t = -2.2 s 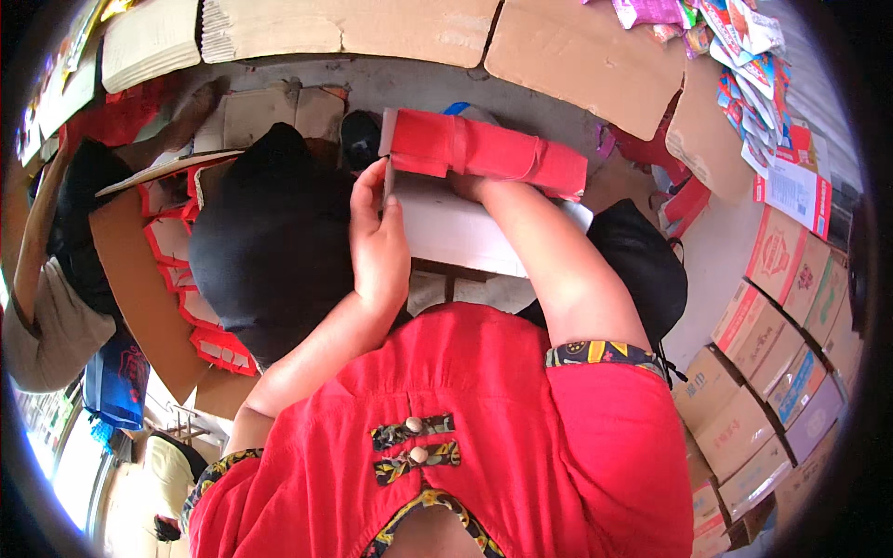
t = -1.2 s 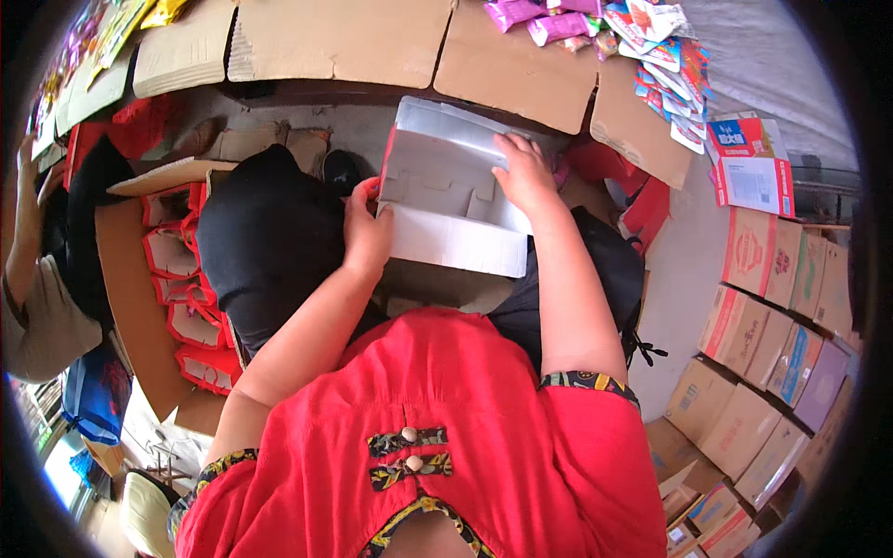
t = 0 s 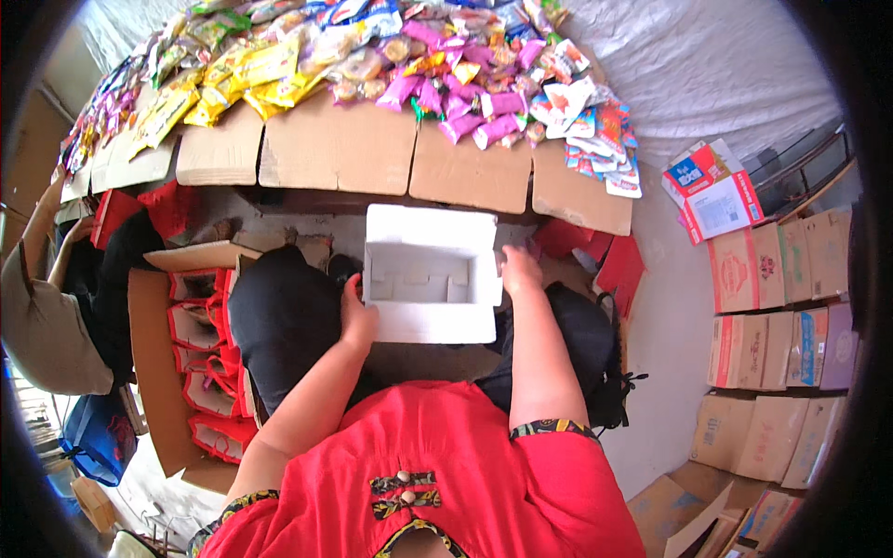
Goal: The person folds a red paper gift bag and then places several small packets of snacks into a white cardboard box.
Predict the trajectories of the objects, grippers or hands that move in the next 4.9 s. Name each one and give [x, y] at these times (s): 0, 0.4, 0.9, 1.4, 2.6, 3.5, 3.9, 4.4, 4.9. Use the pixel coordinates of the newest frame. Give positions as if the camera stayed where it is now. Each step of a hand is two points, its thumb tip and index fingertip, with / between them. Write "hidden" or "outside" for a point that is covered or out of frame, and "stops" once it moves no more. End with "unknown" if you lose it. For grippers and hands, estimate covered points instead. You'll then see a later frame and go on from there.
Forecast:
pink snack packet: [495, 131] [495, 131] [495, 131] [495, 131] [495, 131] [472, 166] [452, 249] [441, 265] [441, 265]
pink snack packet: [460, 126] [460, 126] [460, 126] [460, 126] [460, 126] [460, 126] [460, 126] [454, 138] [452, 233]
left hand: [371, 307]/[361, 274] [381, 312]/[371, 265] [387, 305]/[360, 263] [393, 304]/[353, 263] [470, 224]/[481, 173] [444, 280]/[448, 266] [390, 257]/[389, 260] [405, 257]/[408, 259] [397, 252]/[397, 255]
right hand: [507, 262]/[507, 246] [500, 270]/[507, 240] [507, 261]/[512, 246] [509, 261]/[507, 256] [499, 164]/[511, 133] [494, 166]/[490, 148] [474, 229]/[465, 212] [472, 150]/[465, 129] [470, 217]/[458, 197]

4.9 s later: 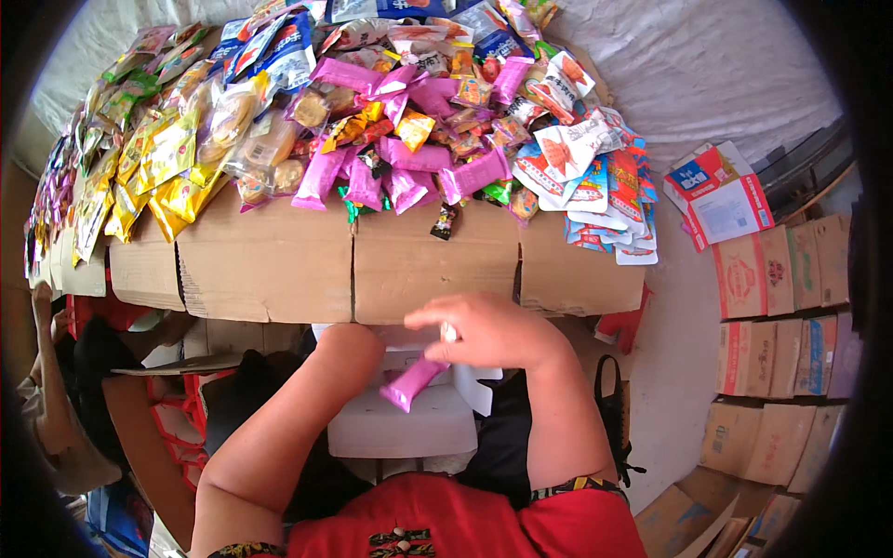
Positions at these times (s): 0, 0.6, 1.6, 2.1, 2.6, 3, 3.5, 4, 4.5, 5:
pink snack packet: [412, 382] [395, 362] stops
pink snack packet: [476, 174] [461, 188] [394, 226] stops
small black candy: [445, 220] [445, 220] [445, 220] [445, 220] [445, 220] [449, 237] [442, 239] [440, 238] [418, 424] hidden
small red candy: hidden hidden [456, 216] [456, 216] [456, 216] [450, 223] [432, 287] [413, 356] [395, 422] hidden
small clear-wrapped cake: [523, 204] [523, 204] [523, 204] [523, 204] [523, 204] [523, 204] [523, 204] [523, 204] [523, 234] [513, 237]
left hand: [362, 358]/[363, 358] [373, 358]/[374, 357] [410, 275]/[397, 234] [398, 263]/[408, 242] [373, 249]/[409, 253] [373, 246]/[409, 252] [373, 249]/[410, 254] [370, 246]/[409, 253] [359, 232]/[408, 249] [361, 237]/[405, 252]
right hand: [435, 348]/[419, 316] [472, 234]/[485, 193] [474, 222]/[492, 179] [484, 220]/[485, 205] [462, 248]/[471, 226] [446, 250]/[455, 211] [453, 247]/[448, 224] [457, 249]/[446, 225] [496, 236]/[502, 206] [508, 240]/[512, 211]

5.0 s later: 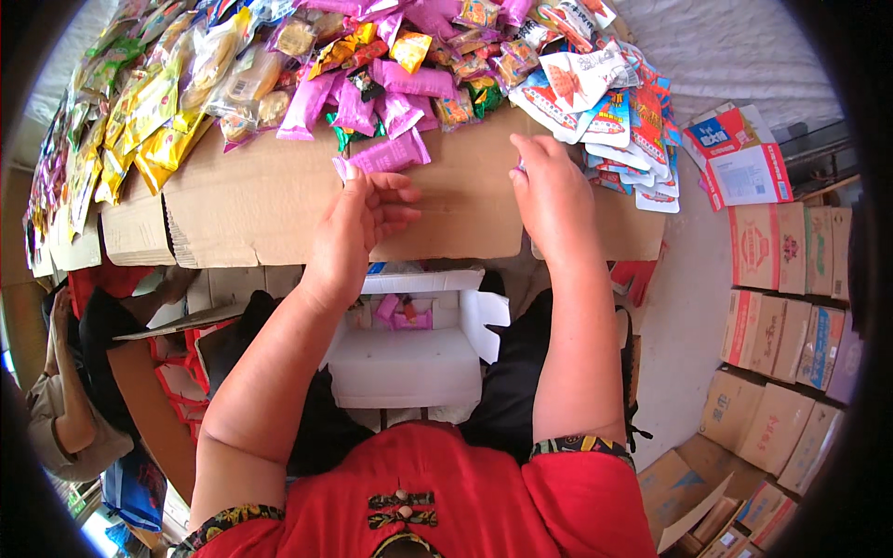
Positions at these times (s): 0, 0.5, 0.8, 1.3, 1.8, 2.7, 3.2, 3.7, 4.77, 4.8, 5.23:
pink snack packet: [384, 156] [384, 156] [367, 151] [352, 152] stops
small clear-wrapped cake: [522, 167] [397, 323] hidden hidden hidden hidden hidden hidden hidden hidden hidden
small clear-wrapped cake: [455, 109] [455, 109] [455, 109] [461, 204] [399, 320] [399, 320] [399, 320] [399, 320] hidden hidden hidden
white snack pouch with red picture: [583, 77] [583, 77] [583, 77] [583, 77] [589, 75] [446, 332] [443, 300] stops
red and blue lobster snack pouch: [547, 106] [547, 106] [547, 106] [547, 106] [547, 106] [547, 106] [547, 106] [582, 85] [393, 190] [394, 195] [397, 332]
left hand: [352, 167]/[403, 183] [354, 167]/[402, 179] [347, 163]/[378, 150] [339, 167]/[372, 156] [348, 168]/[387, 165] [343, 167]/[393, 177] [352, 167]/[402, 182] [353, 167]/[403, 184] [427, 251]/[423, 204] [424, 252]/[422, 203] [267, 135]/[354, 166]
right hand: [517, 172]/[521, 141] [448, 169]/[450, 134] [444, 168]/[442, 138] [474, 186]/[477, 171] [534, 146]/[564, 103] [411, 306]/[397, 295] [480, 141]/[476, 129] [538, 119]/[536, 106] [444, 194]/[428, 193] [441, 200]/[431, 196] [421, 300]/[412, 283]

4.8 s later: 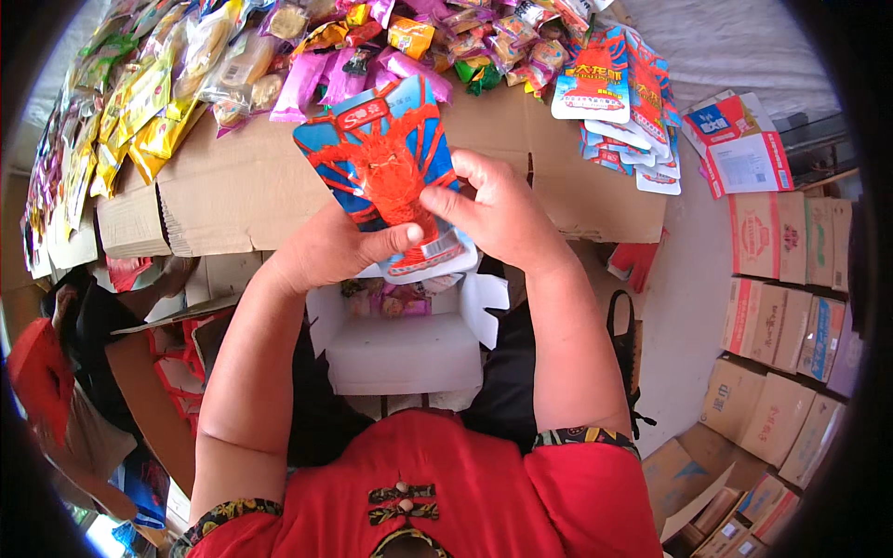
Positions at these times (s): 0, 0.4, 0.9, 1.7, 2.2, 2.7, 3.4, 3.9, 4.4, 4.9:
red and blue lobster snack pouch: [388, 173] [394, 317] [401, 312] [412, 304] [421, 302] [424, 301] stops
left hand: [420, 232]/[418, 183] [260, 118]/[347, 146] [330, 128]/[402, 170] [433, 246]/[440, 266] [393, 311]/[389, 285] [386, 311]/[384, 286] [389, 313]/[388, 286] [397, 310]/[392, 286] stops
right hand: [437, 179]/[427, 176] [418, 283]/[409, 267] [433, 469]/[380, 439] [475, 499]/[462, 484] [551, 460]/[542, 453] [555, 471]/[546, 466] [533, 471]/[538, 457] [643, 432]/[631, 427] [599, 462]/[593, 454] [648, 437]/[631, 436]

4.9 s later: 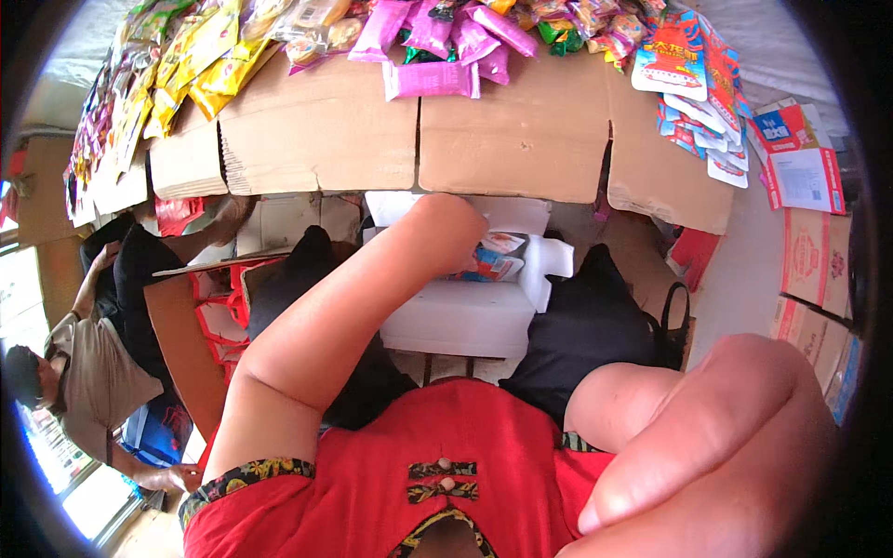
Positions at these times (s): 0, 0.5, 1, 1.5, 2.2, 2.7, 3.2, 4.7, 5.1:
right hand: [722, 406]/[699, 410] [608, 422]/[589, 447] [710, 382]/[693, 402] [593, 494]/[568, 501] [582, 521]/[571, 541] [507, 554]/outside outside outside unknown

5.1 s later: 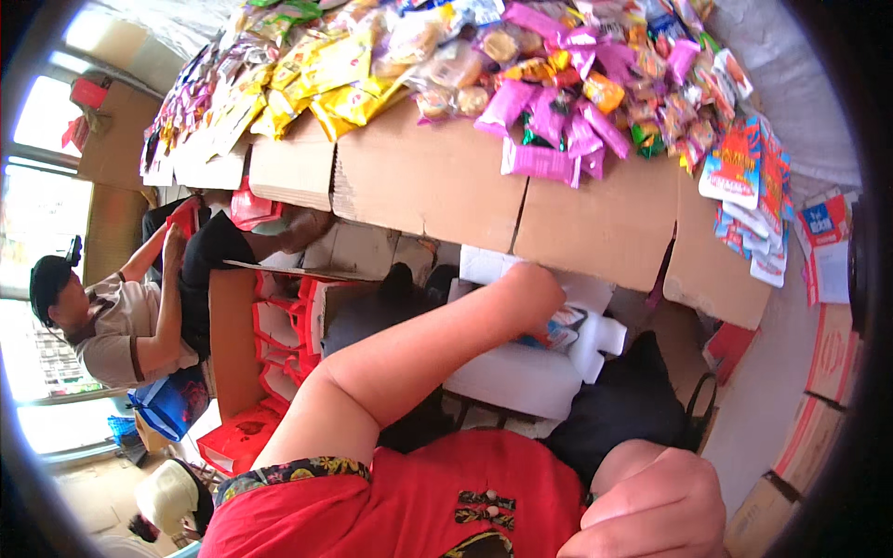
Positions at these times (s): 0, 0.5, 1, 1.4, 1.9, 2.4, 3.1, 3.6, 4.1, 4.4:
left hand: [540, 331]/[541, 309] [536, 329]/[540, 307] [536, 323]/[541, 304] [541, 344]/[554, 318] [550, 356]/[578, 324] [560, 346]/[586, 319] [576, 305]/[595, 282] [570, 285]/[582, 269] [559, 276]/[556, 265] [554, 265]/[554, 256]
right hand: outside outside/[575, 551] outside/[534, 524] [680, 352]/[679, 291] [629, 220]/[637, 221] [623, 223]/[632, 212] [619, 233]/[629, 216] [619, 236]/[631, 220] [623, 230]/[633, 226] [638, 186]/[651, 199]

